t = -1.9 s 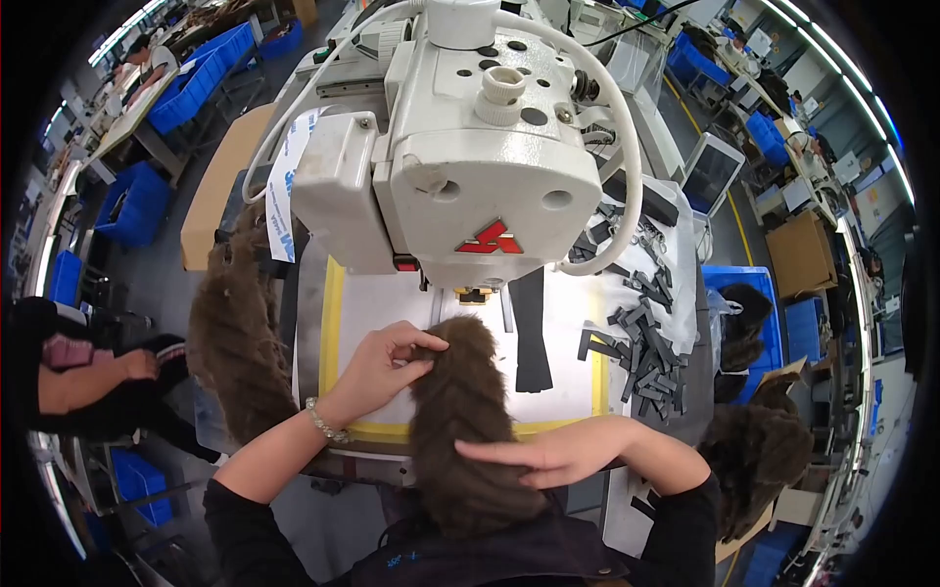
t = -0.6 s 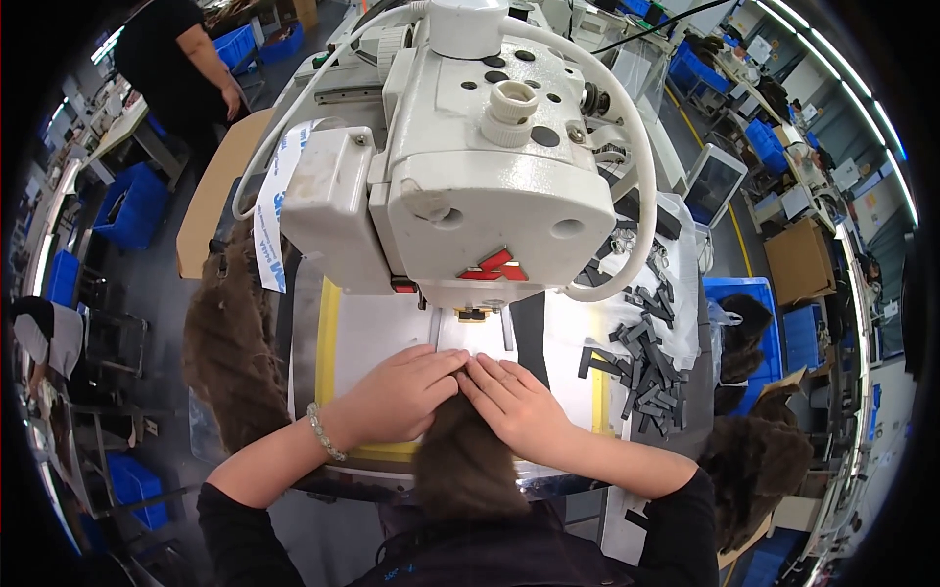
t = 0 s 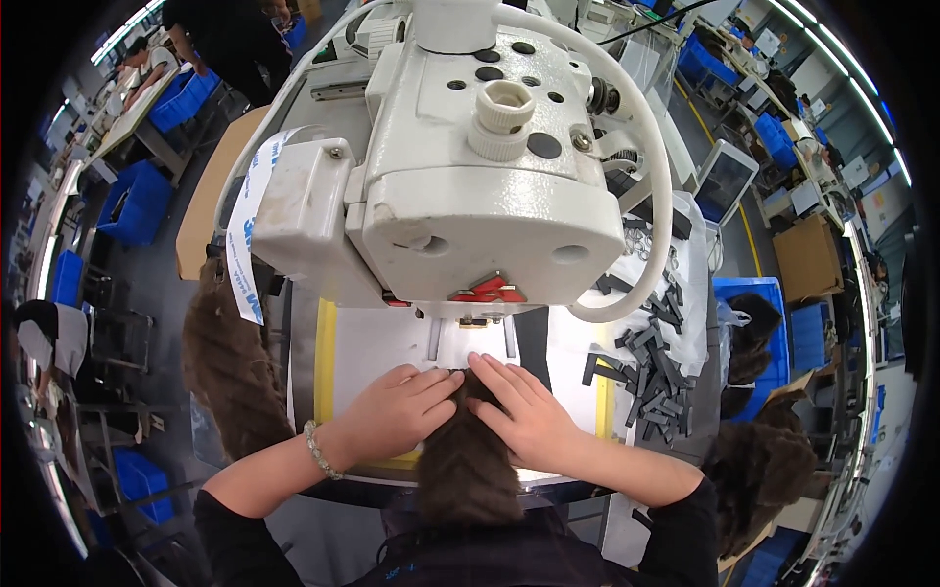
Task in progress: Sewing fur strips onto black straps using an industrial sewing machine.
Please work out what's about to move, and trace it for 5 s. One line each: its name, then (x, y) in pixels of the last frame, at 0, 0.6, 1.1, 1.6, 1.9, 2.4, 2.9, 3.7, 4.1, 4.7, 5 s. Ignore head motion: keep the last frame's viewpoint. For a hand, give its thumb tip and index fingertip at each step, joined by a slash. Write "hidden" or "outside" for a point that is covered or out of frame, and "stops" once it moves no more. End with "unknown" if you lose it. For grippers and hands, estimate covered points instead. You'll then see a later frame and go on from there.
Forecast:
left hand: (433, 415)/(440, 408) (423, 435)/(448, 362) (432, 417)/(460, 372) (442, 413)/(458, 387) (449, 414)/(457, 386) (447, 415)/(457, 384) (447, 415)/(457, 384) (449, 411)/(468, 376) stops

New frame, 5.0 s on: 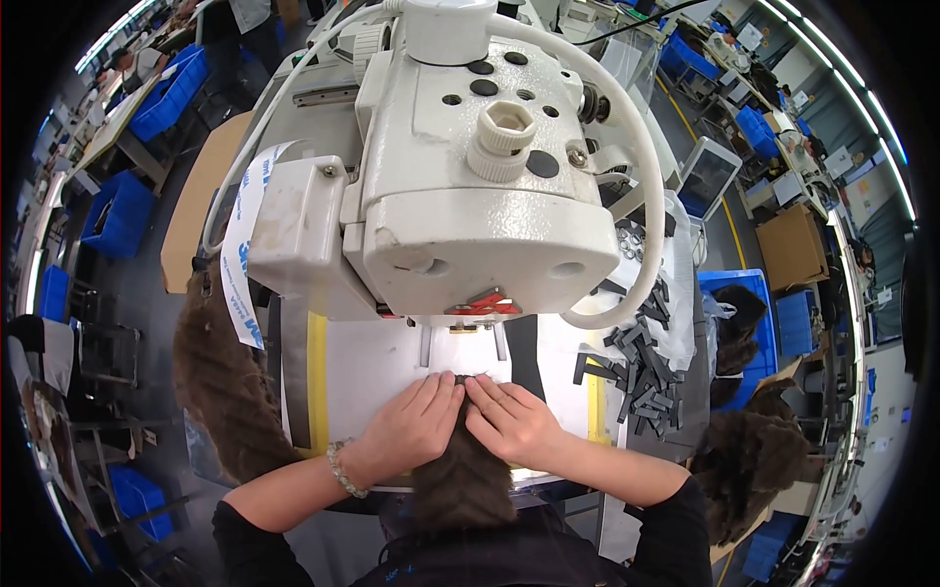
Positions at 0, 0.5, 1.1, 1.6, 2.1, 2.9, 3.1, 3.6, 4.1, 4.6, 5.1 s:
brown fur strip: (463, 462) (467, 439) (471, 430) (468, 430) stops
left hand: (440, 416)/(455, 384) (443, 376)/(454, 356) (433, 360)/(428, 363) (440, 356)/(443, 341) (434, 358)/(437, 336) (425, 366)/(435, 342) (429, 358)/(436, 344) (431, 362)/(442, 344) (428, 358)/(434, 353) (431, 353)/(438, 351) (428, 368)/(431, 358)
right hand: (480, 415)/(479, 407) (492, 385)/(491, 376) (494, 365)/(491, 356) (501, 360)/(495, 354) (503, 355)/(481, 335) (504, 353)/(483, 333) (503, 353)/(486, 336) (502, 357)/(486, 338) (501, 359)/(490, 346) (507, 357)/(492, 339) (504, 365)/(488, 337)

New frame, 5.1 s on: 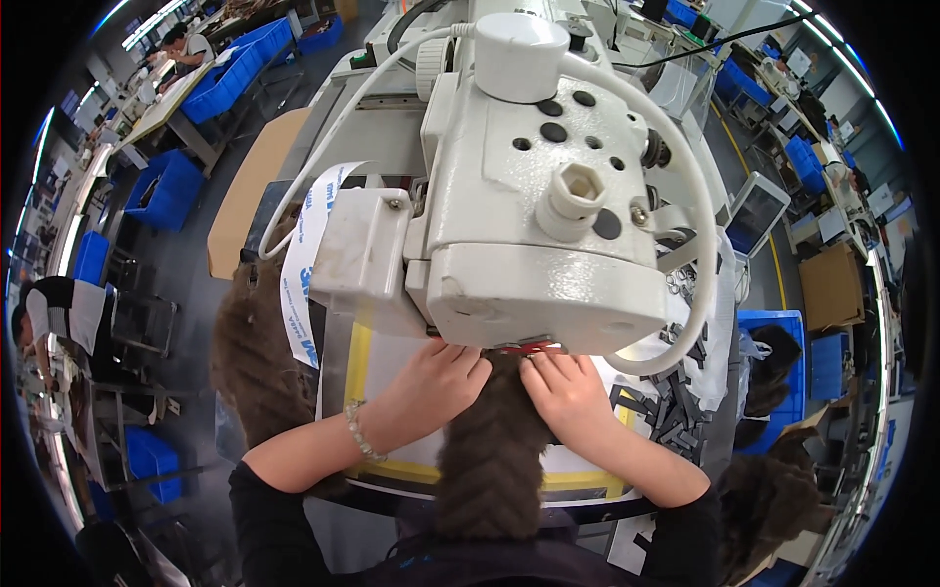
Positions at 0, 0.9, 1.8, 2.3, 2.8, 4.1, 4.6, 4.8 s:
brown fur strip: (493, 445) (481, 444) (497, 452) (502, 462) stops
small black tab: hidden hidden hidden (518, 455) (512, 435) stops
left hand: (466, 382)/(470, 373) (493, 387)/(515, 372) (491, 430)/(525, 394) (504, 460)/(519, 454) (497, 450)/(506, 447) stops
right hand: (539, 388)/(528, 359) (500, 453)/(494, 418) (666, 380)/(659, 373) (520, 463)/(519, 455) (674, 342)/(665, 326) (662, 341)/(660, 327) (656, 341)/(658, 326) (663, 333)/(667, 318)

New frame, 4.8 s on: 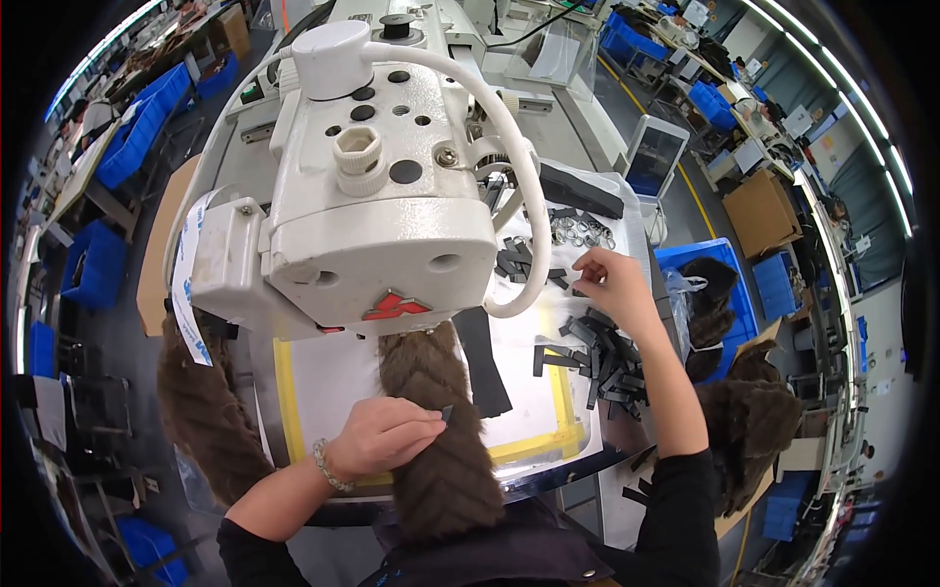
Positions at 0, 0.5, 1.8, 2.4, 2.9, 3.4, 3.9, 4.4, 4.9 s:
small black tab: (446, 415) (443, 416) (426, 371) hidden hidden hidden hidden hidden hidden
metal D-ring: hidden (453, 404) (430, 363) hidden hidden (437, 354) (439, 336) (428, 338) (427, 342)
left hand: (436, 431)/(439, 428) (425, 445)/(436, 439) (420, 416)/(427, 405) (410, 389)/(401, 361) (419, 382)/(408, 343) (428, 366)/(419, 331) (423, 369)/(420, 339) (409, 371)/(410, 337) (414, 373)/(418, 328)
right hand: (578, 286)/(579, 271) (459, 413)/(450, 397) (444, 381)/(440, 377) (447, 336)/(443, 325) (447, 340)/(441, 333) (455, 356)/(447, 348) (451, 335)/(447, 330) (441, 340)/(436, 329) (440, 345)/(436, 334)

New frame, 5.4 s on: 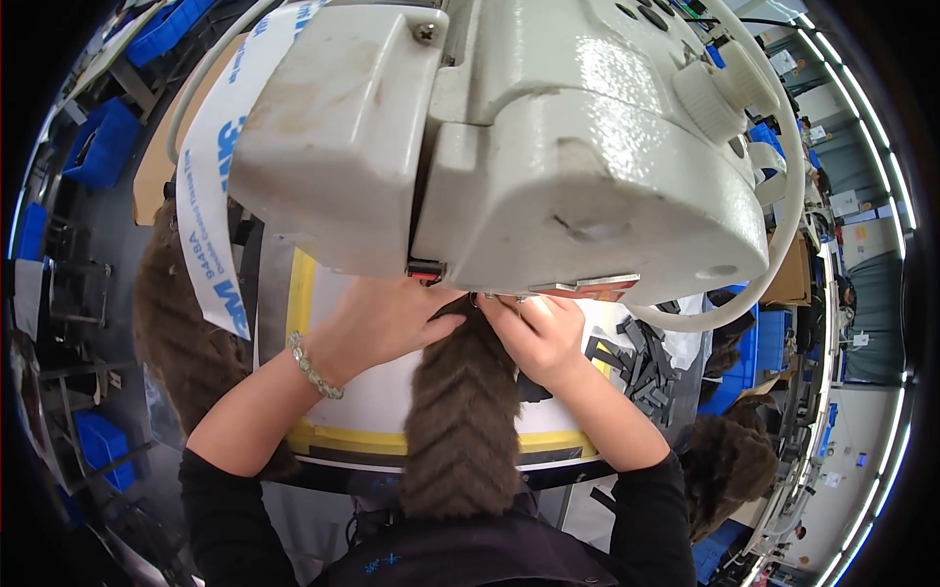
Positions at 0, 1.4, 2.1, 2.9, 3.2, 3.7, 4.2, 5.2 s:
brown fur strip: (464, 408) (464, 403) (464, 405) (466, 406) (466, 408) (464, 402) (464, 407) (464, 428)
metal D-ring: (476, 301) (482, 299) hidden hidden hidden hidden hidden (462, 333)
left hand: (456, 322)/(481, 272) (456, 319)/(467, 302) (448, 314)/(453, 310) (449, 314)/(455, 306) (447, 309)/(450, 311) (449, 300)/(455, 288) (445, 317)/(463, 288) (432, 498)/(444, 425)
right hand: (494, 306)/(490, 298) (499, 306)/(496, 287) (494, 303)/(491, 286) (496, 306)/(498, 298) (495, 303)/(503, 299) (495, 296)/(501, 293) (498, 307)/(497, 301) (499, 468)/(492, 431)

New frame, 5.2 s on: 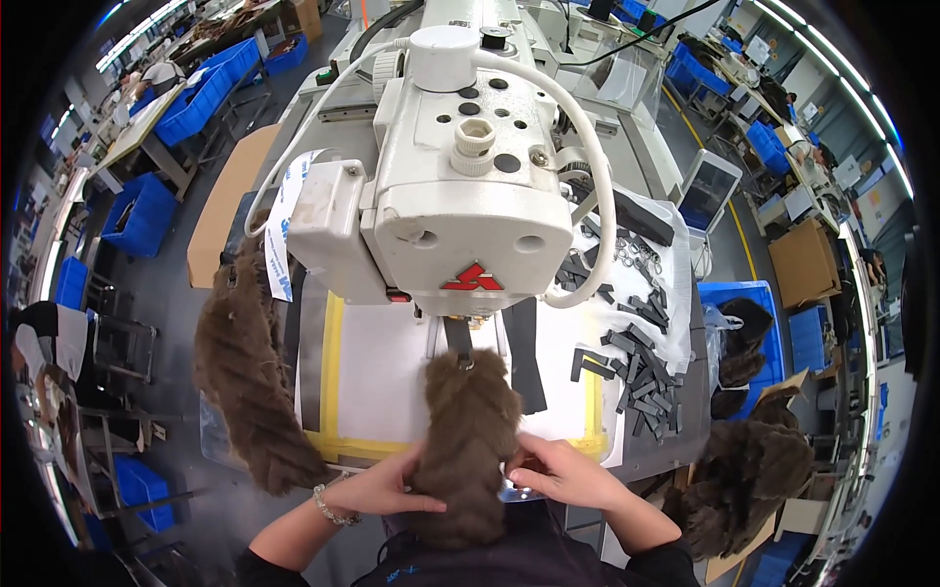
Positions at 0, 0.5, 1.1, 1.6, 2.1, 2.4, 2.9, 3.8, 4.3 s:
brown fur strip: (468, 440) (456, 451) (471, 478) (472, 473) (476, 474) (482, 483) (650, 526) (758, 472) (758, 472)
long black strap: (458, 336) (454, 353) (466, 398) (470, 393) (476, 395) (475, 406) hidden hidden hidden
small black tab: hidden (462, 395) (470, 418) (478, 440) (477, 439) hidden hidden hidden hidden
metal D-ring: (466, 362) (461, 414) (482, 464) (478, 461) hidden hidden hidden hidden hidden
left hand: (444, 506)/(456, 443) (448, 434)/(441, 373) (477, 455)/(466, 379) (473, 414)/(458, 357) (473, 415)/(455, 353) (469, 425)/(443, 356) (489, 449)/(471, 344) (511, 408)/(543, 390) (514, 387)/(534, 358)
right hand: (506, 479)/(501, 450) (474, 487)/(465, 459) (497, 446)/(494, 440) (495, 419)/(484, 435) (486, 453)/(486, 445) (484, 472)/(492, 456) (703, 532)/(726, 473) (828, 461)/(835, 469) (654, 408)/(660, 381)

